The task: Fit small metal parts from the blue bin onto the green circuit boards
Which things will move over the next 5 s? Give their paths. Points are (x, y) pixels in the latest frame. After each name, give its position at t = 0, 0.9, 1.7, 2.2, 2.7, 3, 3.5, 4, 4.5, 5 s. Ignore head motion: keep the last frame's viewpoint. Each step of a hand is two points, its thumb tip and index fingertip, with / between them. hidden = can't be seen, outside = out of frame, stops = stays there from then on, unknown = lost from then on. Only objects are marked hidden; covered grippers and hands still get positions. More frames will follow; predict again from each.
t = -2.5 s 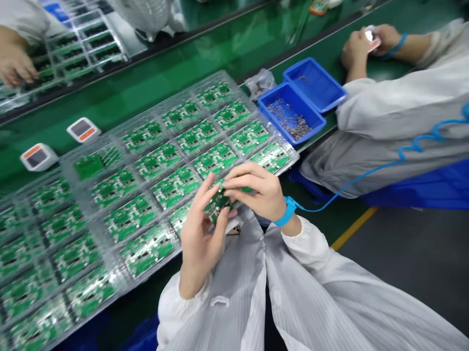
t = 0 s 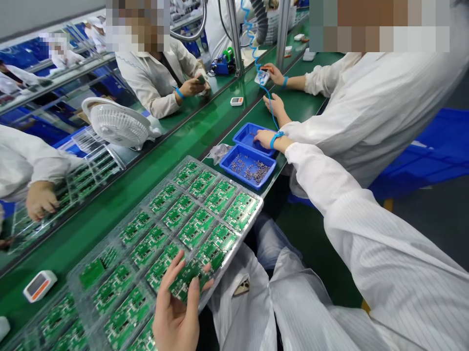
green circuit board: (188, 279) (182, 286) (183, 268) (184, 274) (187, 267) (186, 267) (185, 270) (173, 278) (77, 285) (109, 254)
left hand: (197, 274)/(185, 263) (189, 285)/(177, 269) (179, 262)/(178, 253) (175, 272)/(175, 262) (182, 283)/(166, 265) (182, 282)/(161, 267) (180, 284)/(160, 268) (168, 290)/(153, 276) (70, 291)/(55, 296) (84, 272)/(81, 254)
right hand: (260, 142)/(254, 142) (254, 139)/(252, 141) (186, 231)/(193, 230) (177, 277)/(183, 274) (182, 257)/(190, 262) (181, 259)/(188, 262) (176, 263)/(184, 265) (167, 274)/(172, 279) (197, 264)/(190, 268) (231, 231)/(225, 236)

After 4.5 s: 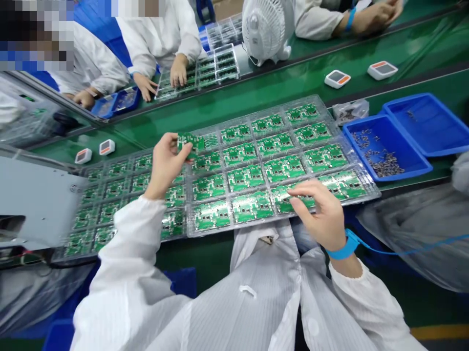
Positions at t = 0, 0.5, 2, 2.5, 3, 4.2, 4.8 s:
green circuit board: (191, 145) (206, 141) stops
green circuit board: hidden hidden hidden hidden hidden (268, 192) (284, 194)
left hand: (194, 145)/(185, 141) (197, 140)/(197, 127) unknown
right hand: (291, 197)/(288, 196) (335, 198)/(333, 197) (382, 144)/(375, 142) (383, 148)/(379, 146) (379, 142)/(379, 141) (301, 201)/(304, 194) (286, 216)/(289, 208)

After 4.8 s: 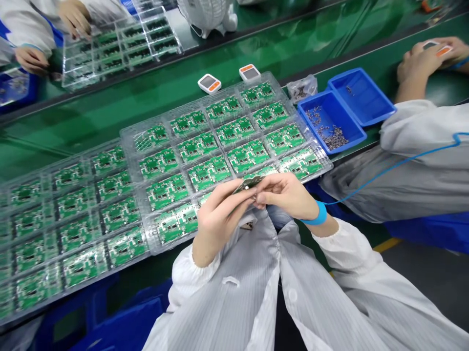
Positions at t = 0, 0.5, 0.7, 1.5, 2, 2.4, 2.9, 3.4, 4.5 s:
green circuit board: (248, 184) (244, 186) (245, 188) (236, 186) (252, 188) (234, 186) (242, 177) (244, 183) (250, 187)
left hand: (249, 197)/(256, 190) (243, 195)/(250, 191) (243, 197)/(250, 192) (238, 195)/(246, 188) (248, 197)/(263, 187) (233, 193)/(239, 184) (237, 186)/(244, 181) (247, 190)/(247, 188) (251, 199)/(251, 181)
right hand: (252, 208)/(256, 198) (250, 203)/(250, 196) (252, 197)/(250, 199) (259, 190)/(251, 195) (265, 190)/(255, 196) (331, 114)/(328, 116) (290, 146)/(288, 142) (247, 195)/(251, 192) (260, 176)/(263, 183)

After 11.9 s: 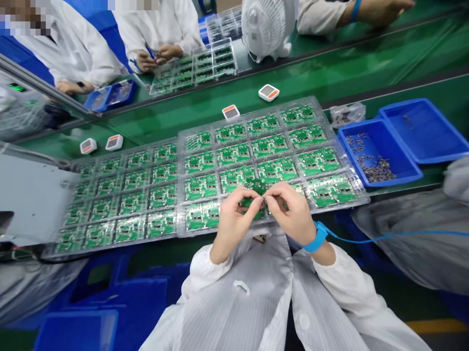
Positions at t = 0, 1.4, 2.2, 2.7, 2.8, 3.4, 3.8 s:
green circuit board: (255, 192) (257, 198) (181, 142) (200, 140) (201, 140) (201, 140) (198, 136)
clear plastic tray of circuit boards: (262, 168) (262, 168) (262, 168) (262, 168) (262, 168) (253, 172) (248, 170)
left hand: (263, 197)/(261, 201) (259, 210)/(249, 184) (185, 146)/(173, 127) (196, 155)/(194, 148) (191, 158)/(185, 142) (185, 180)/(186, 165) (181, 180)/(183, 160)
right hand: (267, 196)/(266, 203) (266, 187)/(270, 196) (263, 201)/(262, 201) (321, 195)/(319, 195) (333, 184)/(333, 180) (347, 156)/(348, 156) (341, 143)/(353, 144)

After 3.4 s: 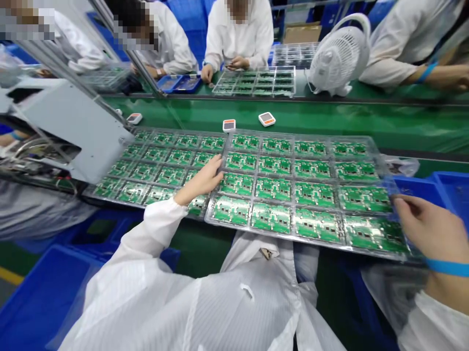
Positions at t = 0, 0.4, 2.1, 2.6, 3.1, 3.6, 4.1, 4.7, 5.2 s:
clear plastic tray of circuit boards: (295, 188) (295, 185) (159, 170) (163, 163) (173, 166) (169, 166) (172, 167) (171, 165) (177, 170)
left hand: (223, 173)/(227, 160) (222, 172)/(229, 155) (126, 146)/(118, 141) (143, 170)/(148, 160) (156, 213)/(161, 208) (102, 182)/(93, 182) (98, 183)/(90, 185) (98, 179)/(84, 178) (157, 141)/(148, 133)
right hand: (389, 206)/(390, 206) (392, 191)/(403, 196) (199, 183)/(208, 165) (208, 172)/(213, 162) (217, 177)/(212, 169) (212, 183)/(208, 171) (210, 184)/(208, 175) (210, 187)/(209, 176) (223, 240)/(218, 222)

